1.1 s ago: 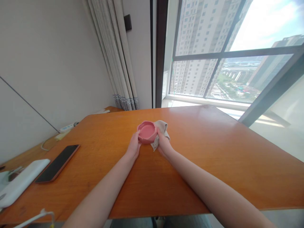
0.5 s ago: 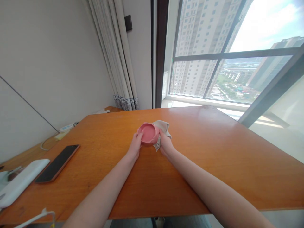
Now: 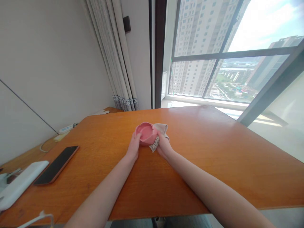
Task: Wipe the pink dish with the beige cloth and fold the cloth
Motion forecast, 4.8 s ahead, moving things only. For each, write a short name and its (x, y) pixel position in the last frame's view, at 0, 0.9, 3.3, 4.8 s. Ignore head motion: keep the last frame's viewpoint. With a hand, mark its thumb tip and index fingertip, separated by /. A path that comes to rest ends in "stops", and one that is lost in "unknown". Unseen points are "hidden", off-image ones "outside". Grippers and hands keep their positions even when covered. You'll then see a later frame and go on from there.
pink dish: (146, 134) (149, 136) hidden (202, 128)
beige cloth: (160, 134) (161, 132) (154, 145) (145, 137)
left hand: (142, 132)/(142, 131) (141, 130)/(145, 129) (150, 137)/(149, 137) (128, 137)/(125, 137)

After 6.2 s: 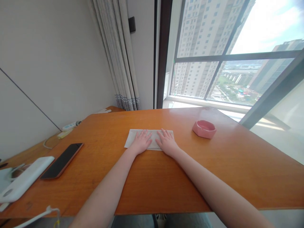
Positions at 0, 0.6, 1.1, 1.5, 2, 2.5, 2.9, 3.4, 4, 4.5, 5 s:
beige cloth: (151, 139) (150, 140) (150, 141) (153, 142) (152, 142) (150, 142) (151, 140) (152, 141) (154, 143) (185, 151) (229, 157)
left hand: (151, 140)/(152, 134) (167, 149)/(168, 149) (167, 148)/(166, 151) (148, 137)/(148, 132) (135, 138)/(129, 138) (129, 137)/(127, 130) (152, 136)/(152, 133) (162, 143)/(161, 142) (154, 142)/(153, 135) (151, 142)/(149, 135) (151, 142)/(149, 135)
right hand: (157, 139)/(158, 133) (170, 135)/(169, 134) (164, 133)/(162, 133) (157, 140)/(159, 133) (156, 141)/(158, 133) (156, 144)/(158, 136) (155, 143)/(154, 138) (169, 132)/(164, 129) (152, 144)/(154, 137) (194, 154)/(186, 145) (234, 154)/(222, 144)

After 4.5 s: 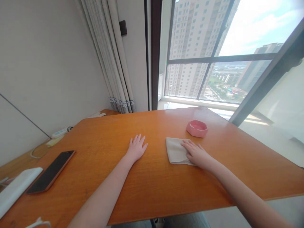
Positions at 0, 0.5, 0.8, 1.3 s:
pink dish: (197, 129) (197, 129) (196, 128) (163, 136)
beige cloth: (181, 151) (221, 155) (225, 155) (225, 155)
left hand: (146, 144)/(144, 137) (147, 145)/(144, 137) (147, 145)/(145, 138) (156, 152)/(161, 142)
right hand: (189, 154)/(181, 145) (226, 151)/(215, 142) (197, 136)/(197, 130) (166, 145)/(168, 146)

